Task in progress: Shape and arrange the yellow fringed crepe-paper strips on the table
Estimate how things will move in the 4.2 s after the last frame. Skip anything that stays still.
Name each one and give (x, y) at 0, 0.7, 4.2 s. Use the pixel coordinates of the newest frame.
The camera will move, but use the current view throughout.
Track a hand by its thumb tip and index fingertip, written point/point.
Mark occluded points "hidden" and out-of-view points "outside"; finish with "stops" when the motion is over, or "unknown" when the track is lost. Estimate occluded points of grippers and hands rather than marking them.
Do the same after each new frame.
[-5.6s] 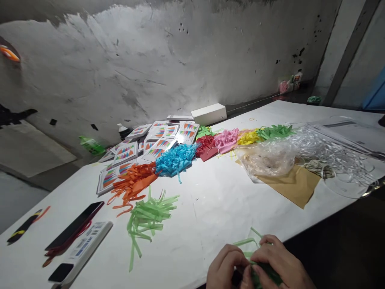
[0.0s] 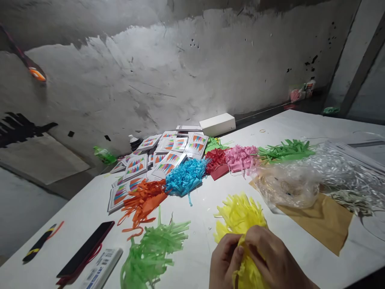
stack of yellow fringed paper: (242, 233) (244, 237) (257, 155)
right hand: (249, 247)/(242, 245) (246, 247)/(251, 260) (299, 215)/(281, 209)

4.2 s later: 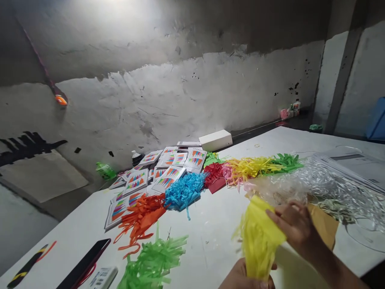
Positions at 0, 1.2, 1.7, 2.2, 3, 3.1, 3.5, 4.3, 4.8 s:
yellow fringed paper strip: (260, 234) (234, 270) (235, 270) (237, 272) (226, 267) (225, 266) (234, 272) (238, 266) (225, 286)
right hand: (282, 219)/(267, 214) outside outside (252, 270)/(246, 276) (243, 274)/(235, 275) (244, 271)/(238, 279) (244, 277)/(236, 273) (276, 250)/(265, 233) outside/(241, 284)

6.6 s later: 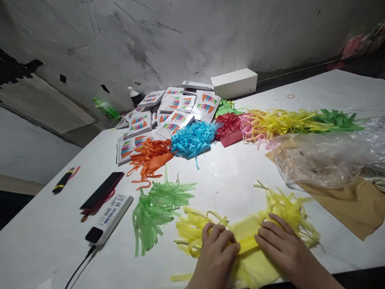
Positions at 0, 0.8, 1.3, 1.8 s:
right hand: (266, 243)/(253, 241) (254, 241)/(252, 251) (246, 240)/(243, 248) (271, 246)/(258, 248)

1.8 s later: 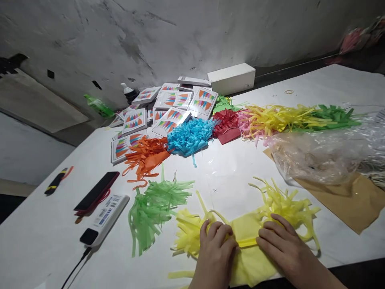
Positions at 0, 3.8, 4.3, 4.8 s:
yellow fringed paper strip: (247, 242) hidden (332, 241) (288, 258)
left hand: (234, 240)/(239, 247) (339, 160)/(330, 161) (362, 261)/(340, 246) (299, 279)/(292, 273)

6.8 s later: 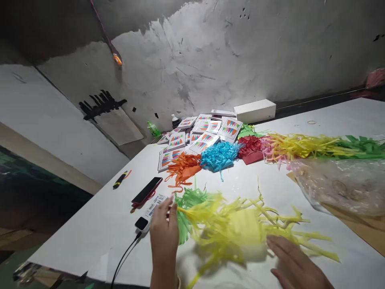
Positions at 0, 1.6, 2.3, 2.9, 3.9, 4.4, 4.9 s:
yellow fringed paper strip: (248, 235) (273, 256) (265, 249) (261, 247) (262, 249) (259, 248) (267, 261)
left hand: (180, 204)/(178, 200) (264, 274)/(275, 282) (248, 241)/(253, 254) (248, 236)/(250, 247) (246, 246)/(252, 254) (249, 247)/(250, 247) (254, 259)/(260, 265)
right hand: (279, 263)/(262, 242) (370, 259)/(348, 236) (277, 241)/(278, 253) (275, 257)/(265, 255) (272, 236)/(273, 246) (273, 249)/(266, 256) (287, 258)/(276, 265)

